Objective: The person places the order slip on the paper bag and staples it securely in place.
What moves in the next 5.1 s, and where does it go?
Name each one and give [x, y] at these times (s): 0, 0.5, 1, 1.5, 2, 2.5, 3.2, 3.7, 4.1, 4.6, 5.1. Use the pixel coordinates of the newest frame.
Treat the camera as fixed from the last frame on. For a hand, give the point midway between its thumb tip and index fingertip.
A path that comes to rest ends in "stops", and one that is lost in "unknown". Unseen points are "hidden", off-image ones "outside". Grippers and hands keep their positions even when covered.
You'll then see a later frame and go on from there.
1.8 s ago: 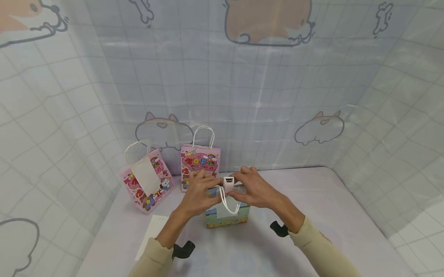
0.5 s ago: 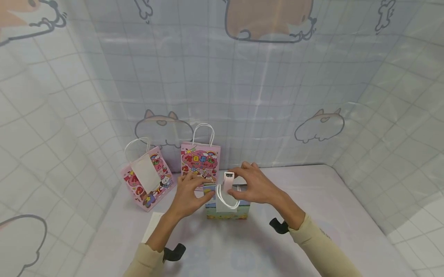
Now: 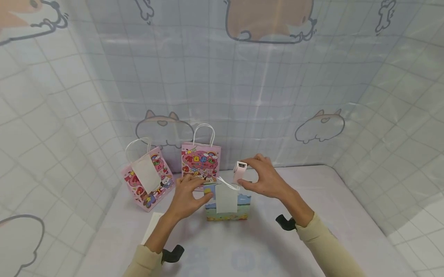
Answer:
blue-green paper bag with stapled slip: [228, 202] [227, 202] [227, 201] [227, 201] [227, 201] [227, 200] [243, 194] [255, 185] [260, 181] [264, 177] [265, 176]
small pink stapler: [240, 171] [256, 171] [270, 184] [272, 209] [276, 210] stops
left hand: [205, 191] [203, 192] [201, 194] [200, 195] [200, 195] [199, 196] [217, 190] [231, 183] [238, 178] [242, 175] [235, 178]
right hand: [232, 175] [249, 174] [262, 188] [266, 209] [270, 211] [273, 210] [273, 210] [273, 209] [274, 209] [274, 207] [269, 197]

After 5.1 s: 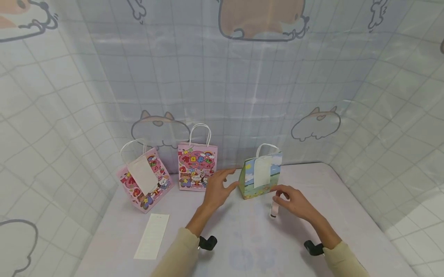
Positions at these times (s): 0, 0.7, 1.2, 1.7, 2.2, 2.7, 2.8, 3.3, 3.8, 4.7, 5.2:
pink cartoon paper bag: [197, 167] [197, 167] [197, 167] [197, 167] [197, 167] [197, 167] [197, 167] [196, 168] [195, 171] [197, 180] [205, 188]
white order slip: [152, 236] [152, 236] [152, 236] [152, 236] [152, 236] [152, 236] [152, 236] [154, 237] [154, 245] [170, 235] [195, 212]
left hand: [232, 177] [196, 192] [165, 205] [153, 213] [148, 220] [147, 224] [147, 223] [145, 222] [146, 226] [162, 217] [182, 205]
right hand: [266, 196] [238, 188] [221, 180] [218, 172] [218, 166] [212, 164] [211, 163] [206, 164] [204, 170] [208, 178] [216, 186]

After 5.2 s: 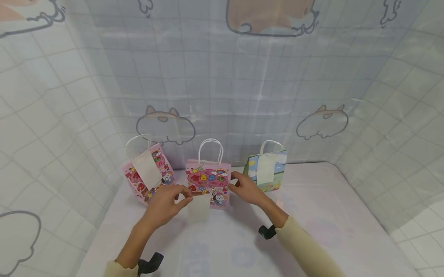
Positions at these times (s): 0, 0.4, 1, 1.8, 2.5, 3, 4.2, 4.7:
pink cartoon paper bag: [208, 185] [213, 190] [223, 202] [229, 208] stops
white order slip: [199, 209] [215, 196] [223, 198] [227, 203] stops
left hand: [185, 201] [199, 191] [208, 187] [213, 191] [213, 191] [214, 186] [215, 190] [216, 190]
right hand: [220, 183] [226, 188] [234, 197] [237, 198] [234, 190] stops

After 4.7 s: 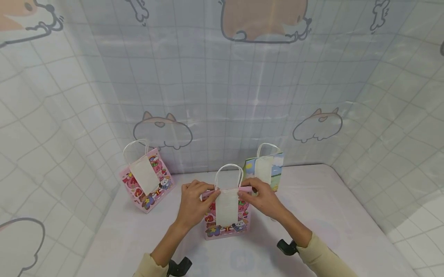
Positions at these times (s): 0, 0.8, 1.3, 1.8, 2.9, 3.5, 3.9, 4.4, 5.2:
small pink stapler: hidden [275, 211] [275, 211] [276, 210] [275, 216] [269, 206] [264, 197] [256, 182] [240, 174]
right hand: [233, 193] [262, 201] [270, 205] [270, 208] [268, 217] [261, 205] [255, 197] [247, 182] [231, 174]

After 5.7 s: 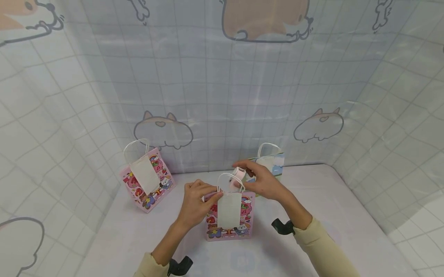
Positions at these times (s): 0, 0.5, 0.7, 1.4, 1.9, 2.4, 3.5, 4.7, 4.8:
small pink stapler: [237, 177] [233, 183] [233, 183] [231, 187] [230, 189] stops
right hand: [228, 176] [224, 182] [222, 184] [221, 189] [219, 191] [219, 191] [223, 199] stops

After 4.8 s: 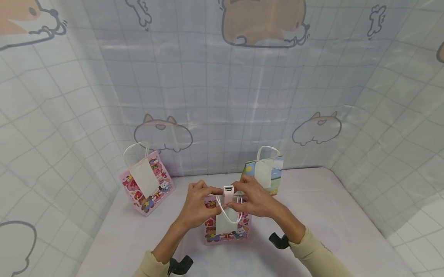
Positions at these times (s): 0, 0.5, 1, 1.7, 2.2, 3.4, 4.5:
small pink stapler: [228, 195] [229, 195] [229, 196] [229, 194] [228, 194] [247, 177] [257, 182]
pink cartoon paper bag: [227, 219] [227, 220] [227, 220] [227, 220] [227, 220] [227, 219] [211, 201]
white order slip: [226, 217] [226, 217] [227, 216] [227, 216] [227, 216] [227, 213] [211, 192]
left hand: [218, 203] [217, 203] [219, 203] [218, 202] [218, 201] [203, 207] [187, 190]
right hand: [223, 203] [223, 204] [224, 205] [222, 201] [222, 201] [242, 184] [249, 187]

